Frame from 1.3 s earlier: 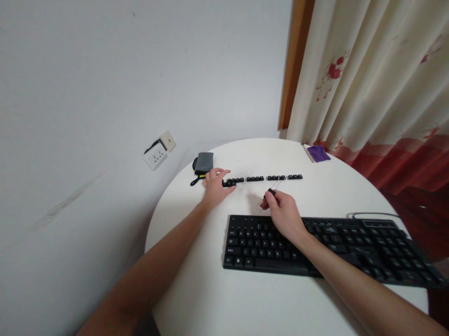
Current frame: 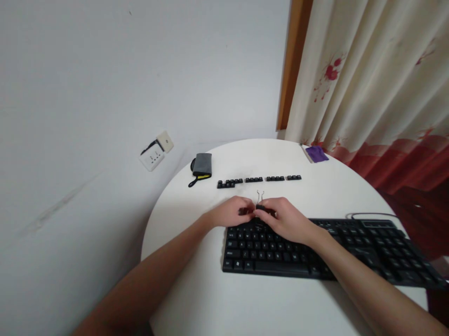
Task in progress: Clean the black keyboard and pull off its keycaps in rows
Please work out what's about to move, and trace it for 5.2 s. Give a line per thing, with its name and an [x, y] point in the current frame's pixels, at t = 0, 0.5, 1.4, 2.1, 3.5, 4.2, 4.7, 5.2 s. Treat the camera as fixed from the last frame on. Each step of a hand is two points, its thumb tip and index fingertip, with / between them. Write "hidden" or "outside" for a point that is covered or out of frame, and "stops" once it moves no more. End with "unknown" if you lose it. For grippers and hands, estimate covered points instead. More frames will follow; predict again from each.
wire keycap puller with black handle: [260, 206] [258, 217] [261, 200] [270, 191] stops
black keycap: hidden hidden [259, 221] [258, 204] [262, 205] [246, 187] [238, 186] [238, 185]
left hand: [253, 217]/[255, 218] [253, 216]/[255, 219] [255, 215]/[257, 220] [261, 210]/[259, 205] [260, 209]/[263, 206] [247, 190]/[247, 186] [240, 190]/[241, 184] [239, 188]/[236, 175]
right hand: [257, 211]/[265, 223] [256, 223]/[264, 234] [257, 204]/[258, 218] [265, 194]/[262, 203] stops

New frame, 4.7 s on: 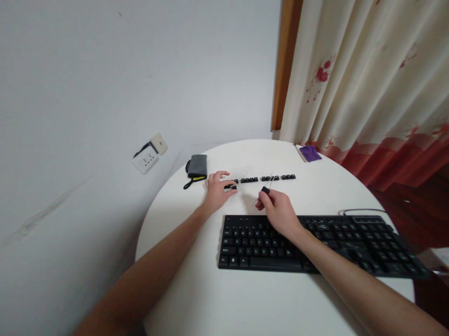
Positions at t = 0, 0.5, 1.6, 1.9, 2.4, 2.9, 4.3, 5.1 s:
wire keycap puller with black handle: [266, 190] [265, 191] [272, 185] [263, 196] [263, 205] [261, 214] [265, 190] [265, 190]
left hand: [236, 190]/[236, 185] [234, 189]/[231, 176] [244, 193]/[247, 194] [256, 219]/[259, 219] [251, 217]/[255, 220] [251, 218]/[255, 220] [256, 210]/[255, 202] [260, 213]/[262, 207]
right hand: [260, 191]/[257, 204] [259, 192]/[257, 205] [265, 186]/[263, 197] [260, 200]/[262, 208] [259, 210]/[262, 220] [259, 221]/[269, 230] [260, 193]/[258, 202] [261, 193]/[262, 204]

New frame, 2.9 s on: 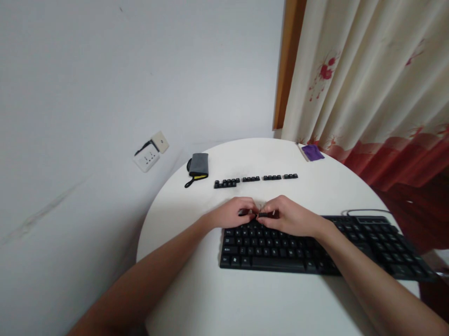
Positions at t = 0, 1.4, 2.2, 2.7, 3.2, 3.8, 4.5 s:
wire keycap puller with black handle: [263, 214] [268, 190] [267, 189] [268, 190] [268, 190] [267, 190] [274, 185]
black keycap: hidden [257, 204] [261, 207] [241, 186] stops
left hand: [252, 217]/[257, 220] [258, 209]/[256, 201] [262, 212]/[264, 206] [242, 189]/[243, 185] [239, 189]/[239, 178] [238, 187]/[235, 174] [234, 181]/[240, 183]
right hand: [262, 220]/[271, 230] [262, 192]/[260, 201] [264, 193]/[264, 203] [263, 193]/[261, 203] [263, 193]/[261, 203] [262, 194]/[260, 204] [268, 186]/[266, 196]

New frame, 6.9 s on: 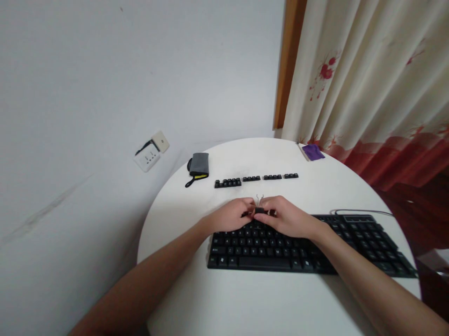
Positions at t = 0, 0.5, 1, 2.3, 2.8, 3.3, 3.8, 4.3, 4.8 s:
wire keycap puller with black handle: [259, 210] [257, 206] [268, 188] [272, 185] [275, 183] [273, 184] stops
black keycap: hidden hidden [258, 204] [261, 195] [247, 186] [245, 185] stops
left hand: [254, 216]/[257, 221] [254, 217]/[257, 221] [254, 199]/[260, 199] [260, 195]/[261, 191] [247, 189]/[248, 188] [245, 188]/[247, 179] [244, 186]/[244, 173] stops
right hand: [257, 217]/[261, 226] [254, 212]/[259, 223] [263, 191]/[262, 201] [267, 186]/[265, 201] [268, 184]/[266, 198] [267, 185]/[265, 199] stops

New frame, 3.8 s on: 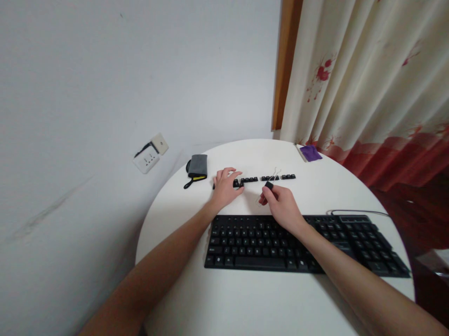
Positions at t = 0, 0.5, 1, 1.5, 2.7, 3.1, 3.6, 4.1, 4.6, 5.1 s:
wire keycap puller with black handle: [269, 186] [268, 186] [268, 187] [268, 186] [263, 214] [260, 207] [261, 195] [272, 183] stops
black keycap: hidden hidden hidden hidden hidden hidden [261, 214] [264, 200] [258, 194] [247, 188]
left hand: [242, 188]/[242, 174] [241, 187]/[240, 172] [241, 188]/[240, 173] [240, 185]/[240, 172] [257, 233]/[255, 223] [258, 233]/[253, 225] [261, 223]/[262, 218] [262, 204]/[264, 197] [259, 198]/[260, 193] [248, 192]/[249, 189]
right hand: [263, 187]/[261, 200] [262, 188]/[260, 201] [262, 188]/[260, 201] [262, 188]/[260, 201] [262, 221]/[266, 229] [258, 214]/[261, 221] [258, 199]/[263, 209] [267, 185]/[268, 192] [268, 185]/[269, 195] [266, 188]/[266, 198]

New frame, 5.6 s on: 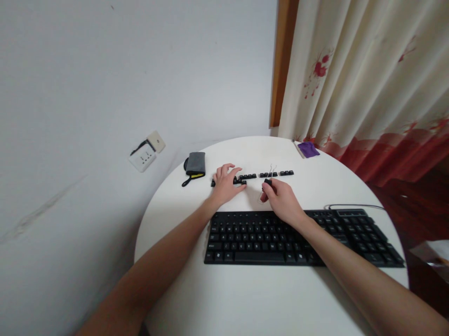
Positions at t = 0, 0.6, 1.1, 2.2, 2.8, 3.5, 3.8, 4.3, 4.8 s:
black keyboard: [300, 237] [300, 237] [300, 237] [300, 237] [298, 238] [277, 230] stops
wire keycap puller with black handle: [268, 182] [267, 183] [267, 183] [273, 177] [282, 172] [255, 196] [249, 206] [250, 197] [269, 181]
left hand: [244, 186]/[242, 170] [243, 184]/[237, 167] [243, 184]/[237, 167] [235, 175]/[240, 173] [273, 270]/[276, 209] [246, 221]/[246, 216] [248, 224]/[245, 217] [250, 221]/[244, 217] [258, 197]/[262, 196]
right hand: [264, 184]/[264, 195] [263, 185]/[263, 197] [263, 185]/[263, 197] [269, 180]/[268, 191] [276, 171]/[274, 182] [250, 201]/[255, 209] [246, 211]/[250, 219] [247, 201]/[248, 212] [262, 181]/[260, 188]

